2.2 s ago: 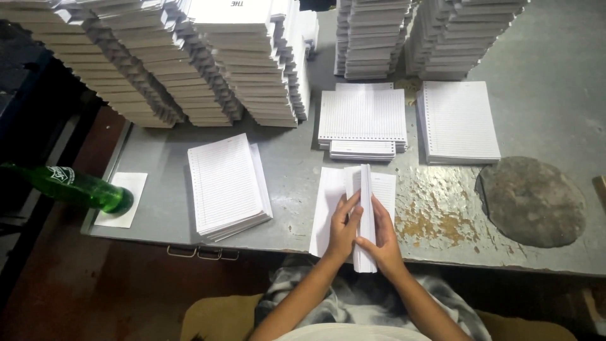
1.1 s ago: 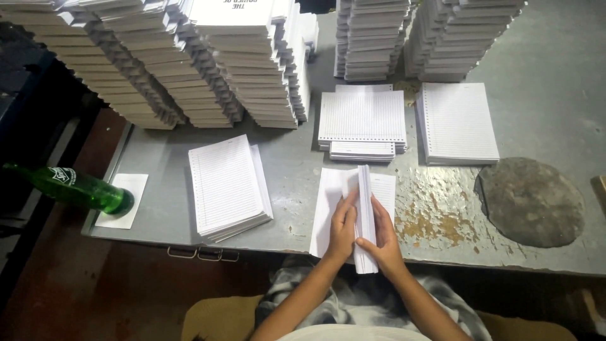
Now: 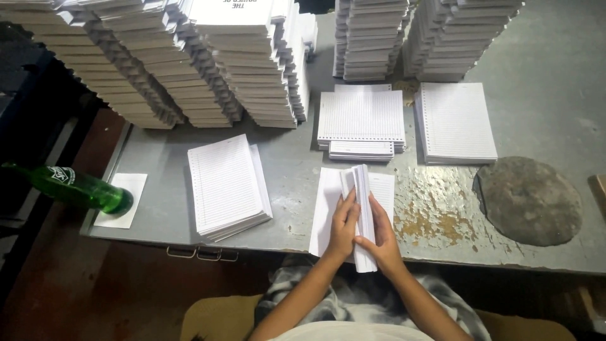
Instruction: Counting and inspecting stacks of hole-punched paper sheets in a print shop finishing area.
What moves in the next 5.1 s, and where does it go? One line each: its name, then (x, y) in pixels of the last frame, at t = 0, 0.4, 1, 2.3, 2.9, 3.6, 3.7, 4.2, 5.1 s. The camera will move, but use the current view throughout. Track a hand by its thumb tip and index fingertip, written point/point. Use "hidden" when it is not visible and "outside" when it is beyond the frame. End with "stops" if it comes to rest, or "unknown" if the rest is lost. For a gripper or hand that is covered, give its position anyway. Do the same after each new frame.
bundle of lined hole-punched sheets: (363, 217) (363, 217) (360, 214) (422, 242) (486, 232) (485, 228) (486, 224) (470, 213) (363, 119)
left hand: (356, 205)/(356, 185) (358, 203)/(357, 183) (354, 205)/(335, 181) (387, 227)/(383, 218) (439, 220)/(446, 216) (430, 215)/(434, 207) (427, 216)/(432, 204) (418, 215)/(416, 200) (350, 196)/(358, 194)
right hand: (351, 236)/(371, 195) (351, 235)/(370, 194) (366, 229)/(376, 195) (483, 277)/(466, 255) (508, 244)/(513, 240) (499, 242)/(506, 235) (500, 240)/(507, 233) (511, 237)/(521, 229) (382, 107)/(389, 102)

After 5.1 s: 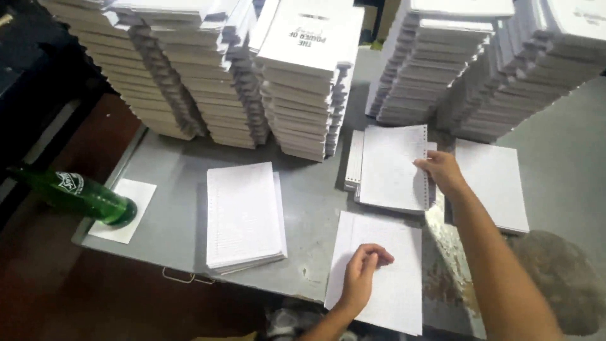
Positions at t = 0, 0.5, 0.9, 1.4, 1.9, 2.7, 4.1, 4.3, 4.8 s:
left hand: (376, 254)/(385, 253) (378, 256)/(386, 254) (378, 256)/(386, 255) (376, 256)/(382, 254) (377, 257)/(383, 255) (361, 248)/(367, 242) (368, 260)/(372, 245) (378, 261)/(377, 244) (370, 261)/(362, 230)
right hand: (416, 159)/(421, 154) (416, 160)/(423, 155) (425, 152)/(429, 156) (448, 300)/(433, 321) (413, 313)/(402, 312) (389, 274)/(385, 256) (369, 302)/(385, 258) stops

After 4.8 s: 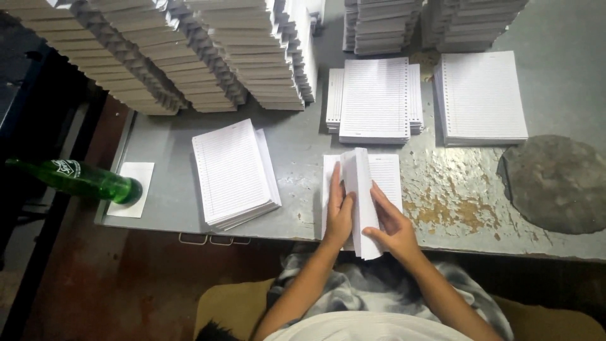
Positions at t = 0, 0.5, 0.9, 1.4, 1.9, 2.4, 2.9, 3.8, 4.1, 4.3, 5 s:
left hand: (354, 192)/(344, 165) (359, 192)/(360, 175) (353, 191)/(348, 168) (362, 193)/(360, 174) (353, 191)/(348, 167) (361, 194)/(359, 176) stops

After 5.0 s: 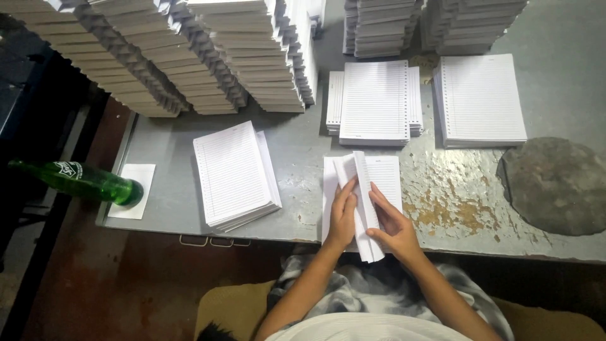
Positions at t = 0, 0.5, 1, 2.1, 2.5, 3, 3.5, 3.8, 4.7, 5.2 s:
bundle of lined hole-punched sheets: (365, 206) (366, 205) (365, 205) (371, 202) (368, 200) (471, 215) (493, 217) (497, 209) (368, 91) (370, 93)
left hand: (356, 193)/(356, 175) (363, 195)/(357, 175) (364, 196)/(357, 174) (349, 190)/(346, 167) (343, 198)/(347, 181) (419, 205)/(409, 181) (435, 203)/(433, 184) (428, 207)/(430, 190) (364, 191)/(373, 188) (366, 188)/(374, 185)
right hand: (358, 233)/(367, 192) (359, 233)/(369, 192) (358, 233)/(368, 193) (390, 221)/(386, 195) (377, 236)/(378, 229) (520, 232)/(519, 224) (520, 233)/(529, 228) (514, 236)/(524, 239) (400, 100)/(404, 95) (402, 100)/(420, 88)

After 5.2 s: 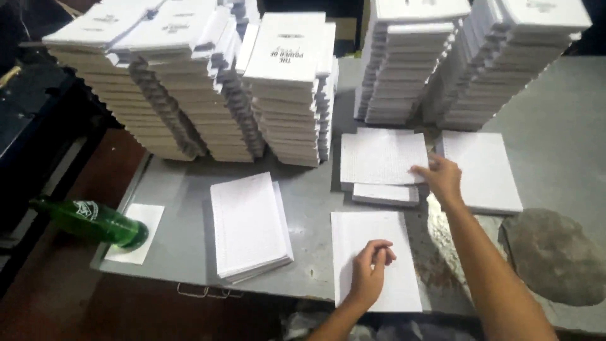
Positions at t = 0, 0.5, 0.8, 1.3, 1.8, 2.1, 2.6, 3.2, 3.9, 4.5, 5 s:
bundle of lined hole-punched sheets: (375, 260) (375, 260) (384, 270) (392, 269) (394, 267) (393, 270) stops
left hand: (383, 249)/(391, 246) (388, 251)/(395, 249) (400, 266)/(405, 262) (374, 254)/(381, 251) (379, 256)/(388, 252) (378, 262)/(385, 250) (381, 259)/(383, 245) (380, 260)/(381, 241) (374, 261)/(374, 240) (384, 262)/(383, 241) (384, 262)/(383, 240)
right hand: (413, 167)/(428, 157) (414, 313)/(410, 331) (407, 310)/(393, 312) (413, 291)/(416, 278) (409, 275)/(399, 254) (384, 295)/(393, 250) (377, 302)/(390, 249) stops

